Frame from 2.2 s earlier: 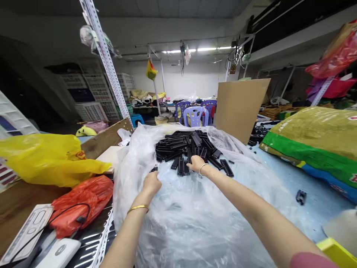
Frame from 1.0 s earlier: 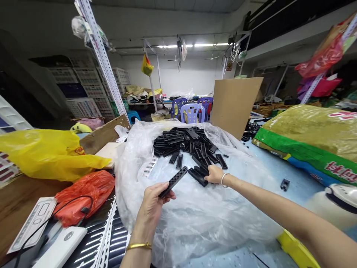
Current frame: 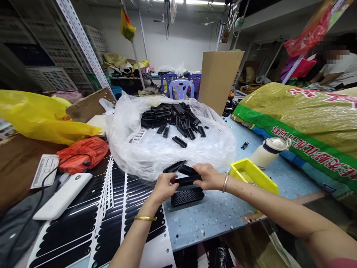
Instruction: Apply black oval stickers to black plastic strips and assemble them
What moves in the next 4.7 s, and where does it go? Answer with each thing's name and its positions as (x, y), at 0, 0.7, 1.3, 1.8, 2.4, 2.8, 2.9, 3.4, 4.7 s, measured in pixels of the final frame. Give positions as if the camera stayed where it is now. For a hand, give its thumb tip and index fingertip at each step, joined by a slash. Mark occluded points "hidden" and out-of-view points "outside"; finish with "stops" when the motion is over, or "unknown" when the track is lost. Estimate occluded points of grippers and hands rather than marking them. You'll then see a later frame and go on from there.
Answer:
bunch of black perforated plastic strips: (188, 177) (189, 185) (190, 188) (193, 191) (194, 192) (196, 188) (195, 190) (194, 190) (194, 194)
left hand: (177, 183)/(179, 179) (171, 181)/(174, 177) (172, 186)/(176, 182) (175, 186)/(176, 182) (179, 192)/(176, 207) (181, 191)/(177, 185) (181, 193)/(177, 184) (178, 193)/(178, 188) (177, 189)/(180, 186)
right hand: (195, 183)/(193, 175) (206, 175)/(201, 177) (206, 171)/(201, 175) (210, 173)/(202, 180) (207, 188)/(218, 201) (211, 189)/(210, 184) (210, 190)/(209, 185) (209, 195)/(208, 190) (210, 187)/(204, 187)

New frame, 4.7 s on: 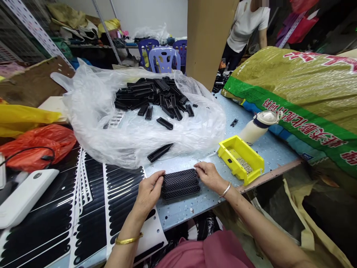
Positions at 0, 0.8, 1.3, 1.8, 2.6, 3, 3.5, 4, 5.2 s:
black perforated plastic strip: (160, 153) (160, 153) (158, 153) (150, 152) (167, 195) (182, 203) (180, 196) stops
left hand: (162, 176)/(166, 172) (169, 197)/(164, 174) (149, 170)/(150, 161) (141, 164)/(145, 158) (151, 209)/(153, 187) (165, 214)/(171, 206) (163, 204)/(163, 193) (157, 199)/(150, 182) (154, 203)/(145, 185)
right hand: (197, 169)/(192, 170) (196, 192)/(189, 170) (197, 185)/(195, 167) (197, 181)/(195, 174) (183, 188)/(178, 179) (199, 196)/(195, 191) (200, 191)/(195, 184) (203, 191)/(196, 180) (230, 165)/(226, 166)

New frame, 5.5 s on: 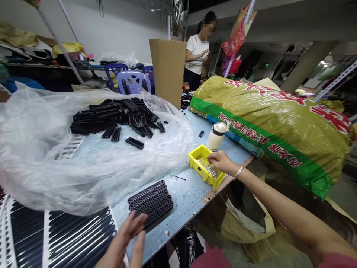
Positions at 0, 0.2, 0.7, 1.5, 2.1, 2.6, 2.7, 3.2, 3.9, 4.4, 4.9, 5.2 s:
yellow bin of small metal parts: (207, 166) (208, 166) (202, 162) (200, 162) (201, 163) stops
left hand: (146, 229)/(136, 211) (202, 190)/(196, 197) (205, 168)/(206, 172) (203, 166)/(203, 171) (205, 170)/(202, 176) (204, 219)/(198, 219) (191, 227)/(187, 227) (127, 210)/(130, 205) (138, 203)/(145, 198) (148, 191)/(151, 191) (140, 196)/(146, 195) (133, 195)/(136, 191)
right hand: (211, 159)/(206, 161) (206, 155)/(202, 155) (212, 160)/(216, 163) unknown

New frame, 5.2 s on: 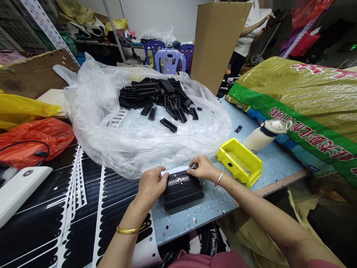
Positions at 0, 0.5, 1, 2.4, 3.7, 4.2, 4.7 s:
left hand: (166, 172)/(168, 170) (167, 175)/(167, 178) (173, 172)/(167, 172) (165, 176)/(165, 180) (161, 185)/(158, 193) (163, 185)/(161, 194) (164, 182)/(162, 193)
right hand: (188, 172)/(189, 169) (195, 170)/(195, 172) (194, 171)/(195, 173) (194, 168)/(195, 173) (191, 174)/(200, 181) (193, 175)/(199, 179) (192, 177)/(198, 177)

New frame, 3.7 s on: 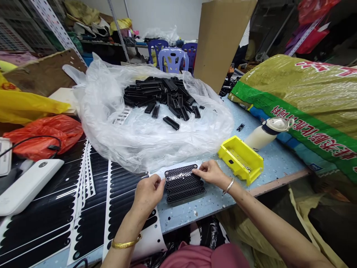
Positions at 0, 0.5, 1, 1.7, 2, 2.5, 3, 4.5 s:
left hand: (164, 179)/(160, 187) (165, 179)/(163, 188) (166, 176)/(164, 186) (170, 176)/(166, 184) (172, 176)/(166, 182) (171, 177)/(165, 183) (167, 177)/(165, 184) (166, 182)/(164, 191)
right hand: (193, 170)/(201, 176) (194, 170)/(200, 174) (193, 172)/(199, 173) (193, 172)/(199, 173) (194, 172)/(200, 173) (194, 173)/(200, 173) (197, 171)/(199, 176) (197, 177)/(196, 180)

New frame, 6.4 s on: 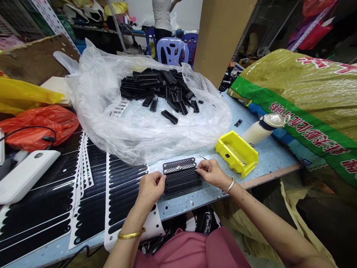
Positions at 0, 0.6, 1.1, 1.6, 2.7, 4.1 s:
left hand: (165, 175)/(162, 185) (165, 175)/(162, 185) (165, 175)/(161, 185) (165, 175)/(161, 186) (164, 173)/(162, 182) (165, 180)/(168, 179)
right hand: (198, 170)/(198, 173) (195, 169)/(198, 172) (197, 172)/(197, 172) (198, 170)/(199, 174) (197, 167)/(199, 170) (182, 168)/(183, 172)

